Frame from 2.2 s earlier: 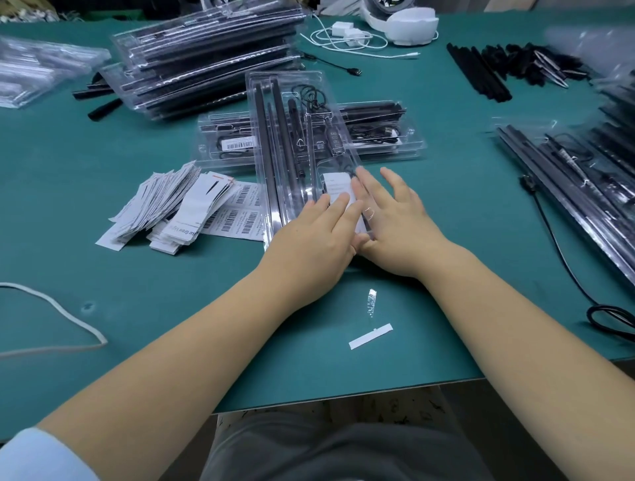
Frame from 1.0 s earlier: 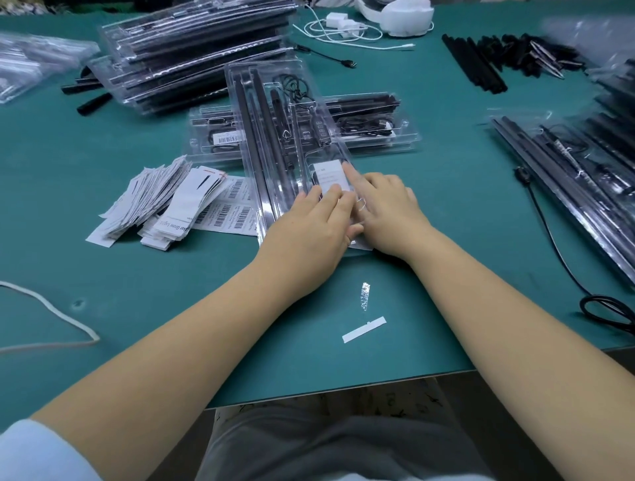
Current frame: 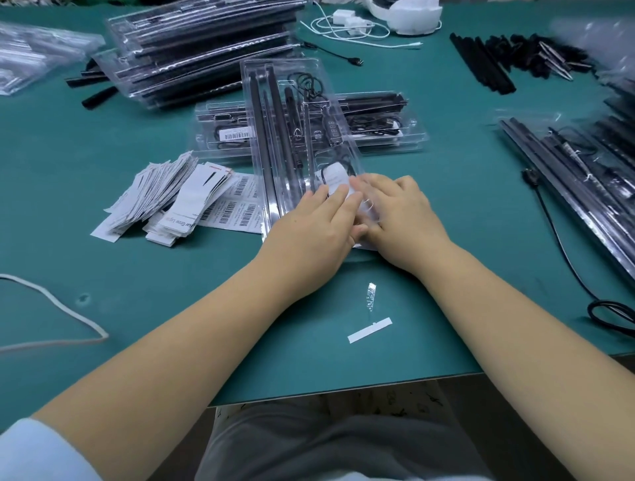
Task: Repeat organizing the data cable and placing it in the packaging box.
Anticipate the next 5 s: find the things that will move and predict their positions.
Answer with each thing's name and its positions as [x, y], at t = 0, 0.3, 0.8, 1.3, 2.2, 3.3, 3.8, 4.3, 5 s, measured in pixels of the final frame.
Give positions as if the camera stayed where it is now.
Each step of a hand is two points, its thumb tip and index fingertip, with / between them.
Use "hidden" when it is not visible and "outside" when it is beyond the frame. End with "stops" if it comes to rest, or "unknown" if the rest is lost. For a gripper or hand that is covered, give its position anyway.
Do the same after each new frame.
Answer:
clear blister pack with black rods and cable: [302, 149] [303, 150] [303, 145] [301, 142] [301, 143] [283, 150] [282, 150] [280, 151] [315, 147]
left hand: [357, 221]/[344, 195] [359, 218]/[345, 194] [357, 219]/[346, 191] [356, 225]/[340, 197] [359, 230]/[339, 208] [353, 245]/[331, 170] [351, 246]/[335, 175] [355, 258]/[333, 178] [376, 250]/[346, 196]
right hand: [351, 208]/[350, 176] [357, 198]/[357, 183] [369, 190]/[362, 204] [361, 208]/[359, 162] [355, 209]/[361, 202] [355, 220]/[352, 223] [353, 221]/[337, 220] [363, 217]/[350, 216] [380, 171]/[369, 184]

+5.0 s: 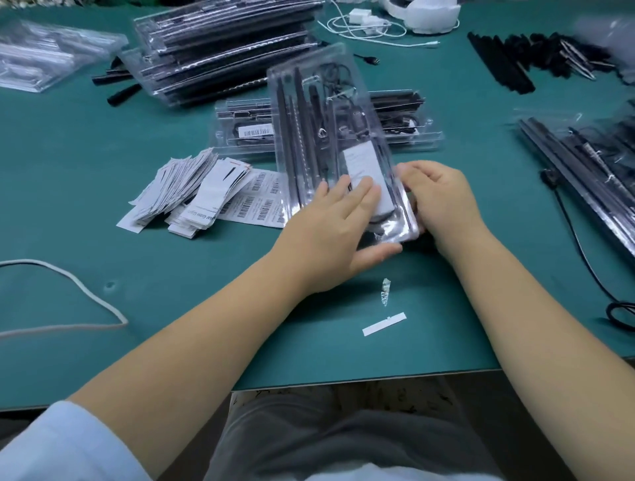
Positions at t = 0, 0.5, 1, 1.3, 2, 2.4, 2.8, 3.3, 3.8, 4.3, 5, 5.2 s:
clear blister pack with black rods and cable: [332, 144] [338, 157] [339, 158] [337, 156] [329, 155] [326, 155] [319, 153] [318, 158] [320, 153] [339, 146] [353, 137] [307, 81]
left hand: [391, 246]/[362, 192] [383, 246]/[376, 239] [383, 243]/[365, 241] [393, 251]/[369, 246] [384, 239]/[365, 238] [387, 241]/[365, 239] [390, 247]/[368, 185] [396, 257]/[369, 184] [386, 237]/[359, 203] [396, 240]/[378, 188] [362, 190]/[372, 192] [259, 114]/[260, 115]
right hand: [397, 168]/[385, 181] [392, 195]/[391, 197] [385, 189]/[387, 198] [380, 186]/[385, 190] [389, 185]/[368, 171] [373, 194]/[366, 174] [380, 181]/[362, 177] [377, 184]/[385, 146] [369, 223]/[379, 246] [384, 215]/[402, 233] [433, 173]/[390, 225] [443, 160]/[413, 198]

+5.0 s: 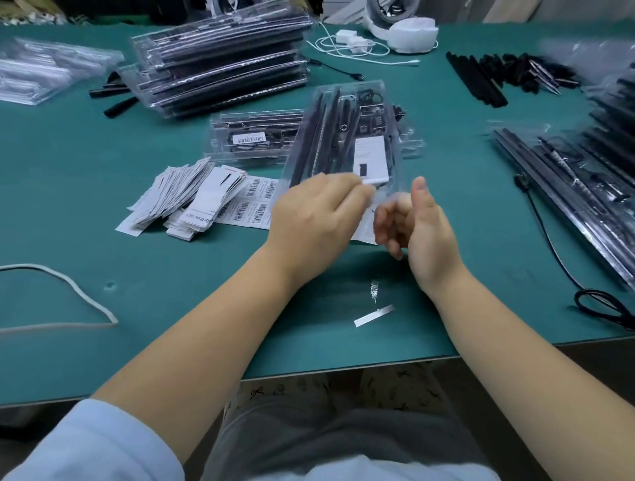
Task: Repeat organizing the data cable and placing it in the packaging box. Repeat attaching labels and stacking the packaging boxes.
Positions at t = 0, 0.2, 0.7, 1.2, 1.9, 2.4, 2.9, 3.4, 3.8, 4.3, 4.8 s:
clear blister pack with black rods and cable: [342, 144] [300, 93] [310, 162] [340, 188] [335, 187] [340, 217] [326, 230] [312, 289] [309, 283] stops
sheet of barcode labels: [256, 203] [256, 203] [256, 203] [256, 203] [256, 203] [256, 203] [256, 203] [256, 203] [256, 203] [344, 201] [349, 203]
left hand: [351, 192]/[360, 193] [257, 122]/[258, 123] [189, 143]/[198, 154] [203, 140]/[208, 164] [205, 146]/[207, 156] [209, 155]/[209, 165] [206, 168]/[200, 168] [182, 216]/[156, 238] [183, 194]/[138, 222] [335, 205]/[330, 208] [352, 216]/[344, 192]
right hand: [415, 175]/[378, 223] [424, 164]/[398, 198] [460, 124]/[475, 125] [469, 141]/[456, 161] [469, 141]/[455, 162] [471, 162]/[464, 179] [401, 188]/[402, 198] [380, 232]/[382, 229] [376, 218]/[379, 217] [350, 215]/[347, 205] [367, 222]/[363, 187]

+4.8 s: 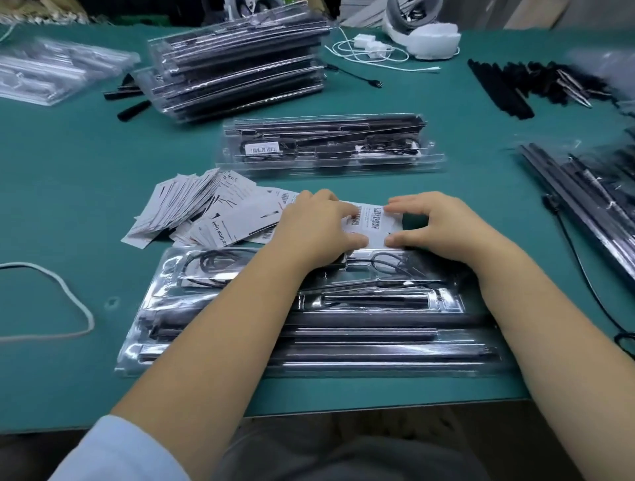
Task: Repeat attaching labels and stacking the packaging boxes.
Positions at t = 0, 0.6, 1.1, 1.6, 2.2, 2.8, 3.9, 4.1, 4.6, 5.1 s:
sheet of barcode labels: [365, 223] [369, 211] [368, 205] [374, 202] [359, 197] [360, 197] [364, 239] stops
small white barcode sticker: [376, 218] [376, 218] [376, 218] [377, 202] [375, 203] [376, 203] [411, 211] [413, 215] [404, 229] [394, 236]
left hand: [367, 235]/[358, 207] [372, 224]/[363, 184] [384, 218]/[371, 173] [386, 221]/[367, 205] [380, 217]/[367, 215] [373, 213]/[370, 224] [389, 202]/[370, 207] [392, 205]/[368, 207] [391, 208]/[361, 203] [389, 215]/[359, 205]
right hand: [383, 241]/[379, 203] [393, 191]/[400, 163] [385, 202]/[383, 211] [378, 216]/[374, 205] [373, 219]/[369, 211] [376, 216]/[371, 202] [390, 207]/[384, 198] [388, 212]/[379, 205] [389, 213]/[389, 212] [392, 221]/[392, 222]

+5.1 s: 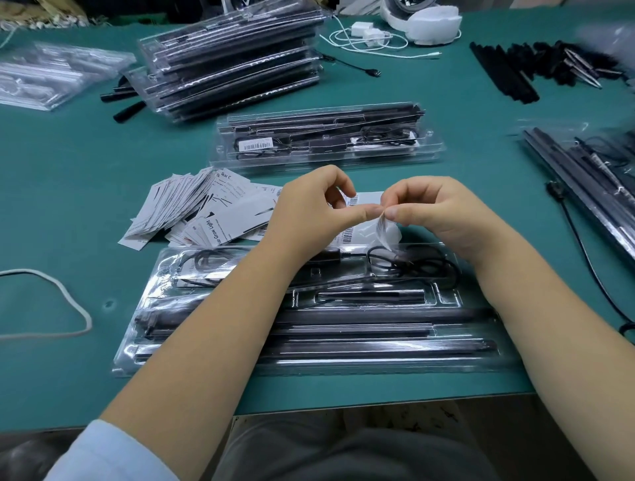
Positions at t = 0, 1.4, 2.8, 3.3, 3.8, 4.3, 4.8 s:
small white barcode sticker: [384, 230] [406, 252] stops
left hand: [383, 208]/[352, 199] [387, 239]/[381, 246] [403, 269]/[385, 242] [388, 247]/[386, 247] [368, 240]/[385, 244] [395, 254]/[386, 244] [379, 238]/[326, 245]
right hand: [386, 214]/[385, 216] [416, 241]/[410, 241] [399, 263]/[403, 242] [403, 247]/[398, 245] [383, 268]/[395, 246] [396, 235]/[393, 243] [427, 189]/[421, 221]

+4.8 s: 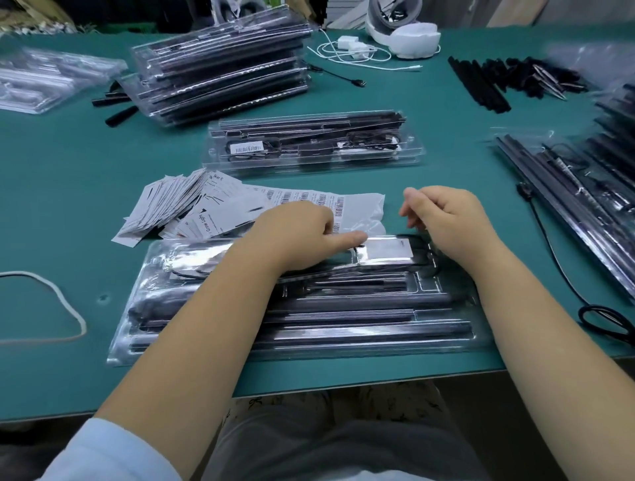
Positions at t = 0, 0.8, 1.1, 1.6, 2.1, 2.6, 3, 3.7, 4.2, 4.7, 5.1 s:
clear blister pack with black rods and cable: [300, 297] [357, 208] [317, 156] [297, 117] [304, 103] [314, 121] [312, 128] stops
small white barcode sticker: [387, 249] [369, 87] [251, 44] [205, 110] [224, 102] [255, 131] stops
clear blister pack with black rods and loose cable: [579, 203] [579, 203] [579, 203] [579, 203] [579, 203] [579, 203] [579, 203] [579, 203] [560, 236] [485, 242] [445, 255]
left hand: [364, 233]/[315, 241] [332, 96]/[308, 157] [251, 88]/[264, 120] [238, 137]/[257, 132] [191, 110]/[202, 122] [203, 141]/[205, 138] [195, 134]/[192, 127] [279, 150]/[290, 149] [373, 193]/[381, 198] [481, 240]/[438, 245] [445, 231]/[430, 230]
right hand: [407, 188]/[402, 218] [477, 158]/[462, 180] [465, 160]/[442, 182] [414, 170]/[404, 179] [421, 124]/[418, 117] [415, 121]/[424, 117] [417, 121]/[414, 130] [486, 154]/[499, 142] [497, 183]/[549, 179] [478, 182]/[502, 203] [452, 175]/[454, 158]

